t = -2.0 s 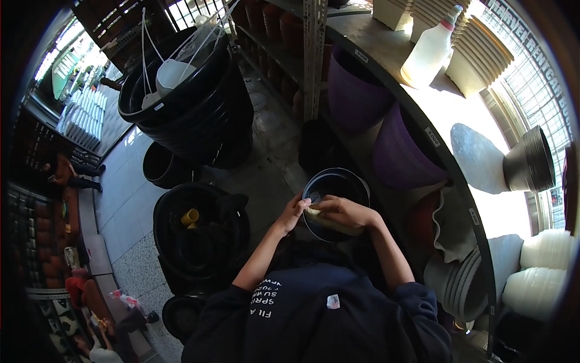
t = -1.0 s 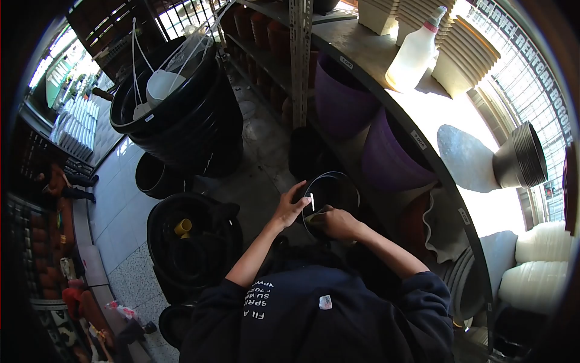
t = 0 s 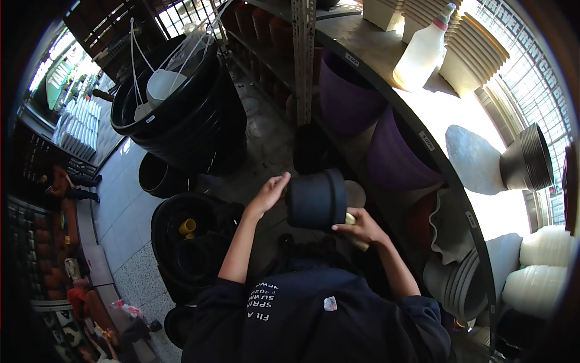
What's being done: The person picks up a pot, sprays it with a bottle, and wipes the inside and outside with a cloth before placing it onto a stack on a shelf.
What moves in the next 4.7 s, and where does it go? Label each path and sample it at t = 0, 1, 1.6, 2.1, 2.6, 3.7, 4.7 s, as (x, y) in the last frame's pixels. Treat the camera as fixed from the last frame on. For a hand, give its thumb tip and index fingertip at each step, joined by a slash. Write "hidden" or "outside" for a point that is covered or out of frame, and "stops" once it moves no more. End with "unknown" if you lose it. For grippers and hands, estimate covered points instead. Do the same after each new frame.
black plastic pot: (316, 200) (324, 193) (326, 198) (324, 174) (328, 170) (335, 150) (302, 157)
yellow cloth: (354, 231) (347, 173) (339, 173) (321, 194) (339, 152) (338, 165) (362, 167)
left hand: (287, 175)/(282, 178) (336, 200)/(321, 209) (324, 187)/(319, 199) (293, 159)/(300, 185) (321, 170)/(318, 183) (302, 152)/(320, 158) (273, 158)/(290, 160)
right hand: (335, 229)/(336, 222) (347, 184)/(348, 171) (337, 185)/(338, 175) (319, 212)/(318, 197) (338, 163)/(339, 152) (338, 185)/(328, 171) (358, 188)/(356, 172)

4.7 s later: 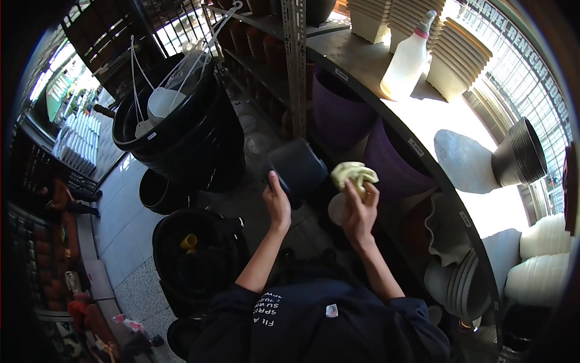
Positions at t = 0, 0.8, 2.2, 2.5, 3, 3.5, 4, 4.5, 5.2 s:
black plastic pot: (297, 170) (307, 166) (333, 202) (341, 212) (338, 194) (319, 171) (332, 200) (328, 217) (334, 204)
yellow cloth: (353, 176) (327, 179) (363, 178) (367, 190) (350, 183) (340, 215) (348, 178) (353, 192) (375, 202)
left hand: (270, 172)/(286, 173) (270, 169)/(286, 166) (315, 208)/(309, 214) (334, 217)/(322, 219) (325, 187)/(323, 203) (288, 165)/(291, 193) (333, 196)/(331, 202) (342, 261)/(323, 254) (311, 209)/(305, 200)
right hand: (351, 197)/(348, 181) (323, 201)/(320, 187) (362, 180)/(356, 177) (362, 189)/(363, 183) (341, 198)/(347, 180) (341, 233)/(337, 218) (350, 192)/(352, 177) (360, 185)/(345, 192) (371, 200)/(370, 203)

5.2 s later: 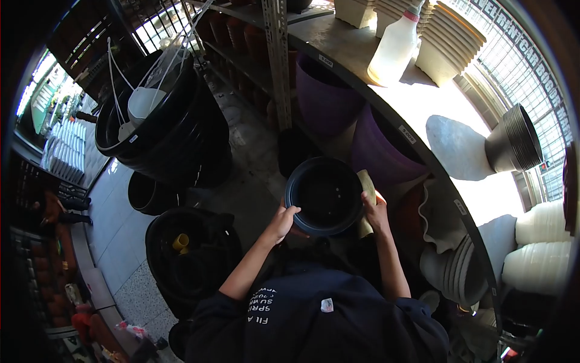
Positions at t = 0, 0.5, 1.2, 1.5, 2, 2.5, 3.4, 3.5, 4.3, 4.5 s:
black plastic pot: (324, 196) (344, 204) (335, 207) (337, 213) (338, 216) (330, 216) (315, 202) (317, 202) (328, 195) (332, 198)
yellow cloth: (366, 192) (317, 187) (326, 232) (326, 242) (317, 211) (310, 231) (371, 209) (376, 197) (349, 174) (327, 178)
left hand: (300, 203)/(294, 193) (307, 203)/(305, 194) (304, 196)/(306, 186) (307, 202)/(309, 192) (307, 201)/(309, 195) (306, 200)/(305, 193) (279, 185)/(295, 185) (288, 189)/(296, 190) (300, 188)/(298, 207) (304, 187)/(311, 202)
right hand: (363, 191)/(361, 193) (314, 202)/(319, 185) (320, 225)/(321, 232) (324, 243)/(341, 240) (313, 212)/(315, 204) (308, 247)/(312, 229) (376, 200)/(369, 206) (379, 193)/(375, 189) (346, 178)/(348, 172) (316, 198)/(320, 178)

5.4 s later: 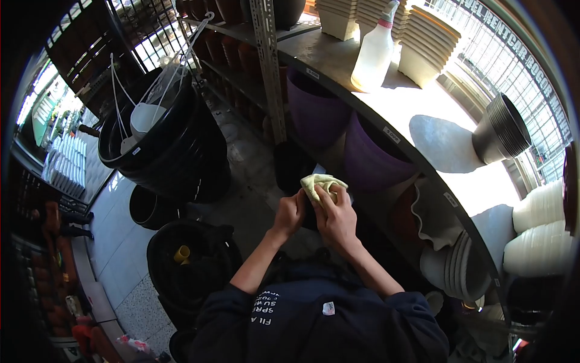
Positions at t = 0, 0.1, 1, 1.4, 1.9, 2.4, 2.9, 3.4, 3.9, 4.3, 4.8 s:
black plastic pot: (321, 192) (318, 202) (329, 209) (328, 194) (314, 195) (346, 192) (485, 170) (532, 113) (510, 123) stops
yellow cloth: (321, 185) (322, 179) (361, 189) (372, 186) (408, 92) (410, 117) stops
left hand: (307, 192)/(306, 204) (308, 197)/(306, 205) (318, 221)/(314, 215) (304, 203)/(310, 203) (292, 202)/(295, 204) (319, 180)/(321, 174) (462, 160)/(467, 132) (531, 95)/(524, 95) (503, 110)/(495, 105) (394, 201)/(396, 195) (258, 303)/(259, 305)
right hand: (316, 204)/(318, 188) (322, 191)/(325, 179) (359, 199)/(357, 193) (363, 190)/(370, 181) (407, 102)/(416, 90) (382, 210)/(389, 201) (501, 211)/(511, 202) (551, 150)/(549, 147) (527, 151)/(529, 154) (398, 228)/(390, 220) (322, 259)/(323, 259)

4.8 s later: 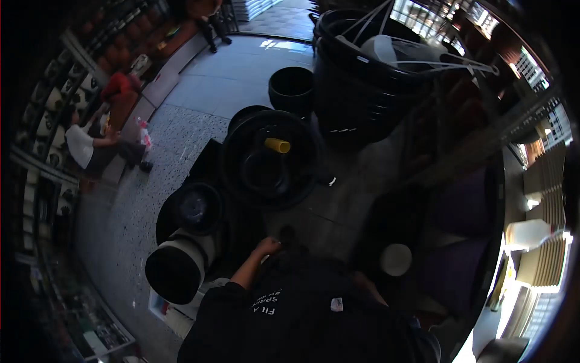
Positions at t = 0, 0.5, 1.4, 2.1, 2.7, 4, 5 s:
white spray bottle with pink collar: (531, 234) (531, 234) (531, 234) (531, 234) (531, 234) (534, 234) (405, 295)
black plastic pot: (265, 173) (265, 173) (264, 170) (261, 164) (340, 174) (400, 205) (417, 181)
left hand: (283, 243)/(278, 244) (251, 188)/(245, 187) (252, 175)/(240, 179) (245, 166)/(235, 169) (313, 169)/(323, 166) (390, 211)/(384, 196) (409, 207)/(427, 170)
right hand: (348, 277)/(348, 277) (290, 173)/(297, 171) (280, 170)/(284, 163) (278, 164)/(286, 159) (365, 195)/(367, 191) unknown

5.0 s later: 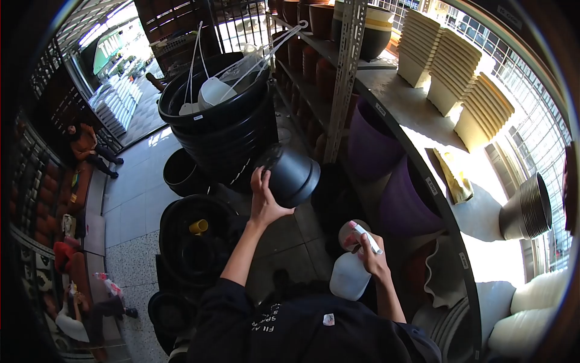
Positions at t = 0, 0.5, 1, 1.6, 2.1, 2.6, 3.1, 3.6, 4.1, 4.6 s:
yellow cloth: (453, 175) (453, 175) (453, 175) (453, 175) (453, 175) (453, 163) (323, 216) (306, 258) (304, 246) (327, 260)
white spray bottle with pink collar: (353, 269) (360, 272) (362, 267) (438, 163) (438, 118) stops
black plastic pot: (288, 176) (299, 175) (316, 187) (347, 182) (344, 195) (346, 194) (341, 224) (314, 226) (321, 234) (328, 238)
left hand: (293, 203)/(269, 170) (272, 187)/(287, 182) (290, 188)/(314, 195) (322, 181)/(331, 184) (319, 193)/(330, 198) (310, 190)/(335, 195) (316, 225)/(320, 192) (295, 232)/(293, 206) (302, 233)/(299, 216) (316, 221)/(317, 214)
right hand: (363, 233)/(350, 240) (367, 237)/(360, 244) (383, 241)/(370, 239) (484, 135)/(489, 127) (447, 70)/(462, 78) (446, 169)/(453, 163) (315, 224)/(322, 219) (304, 253)/(309, 257) (291, 257)/(303, 238) (330, 266)/(330, 261)

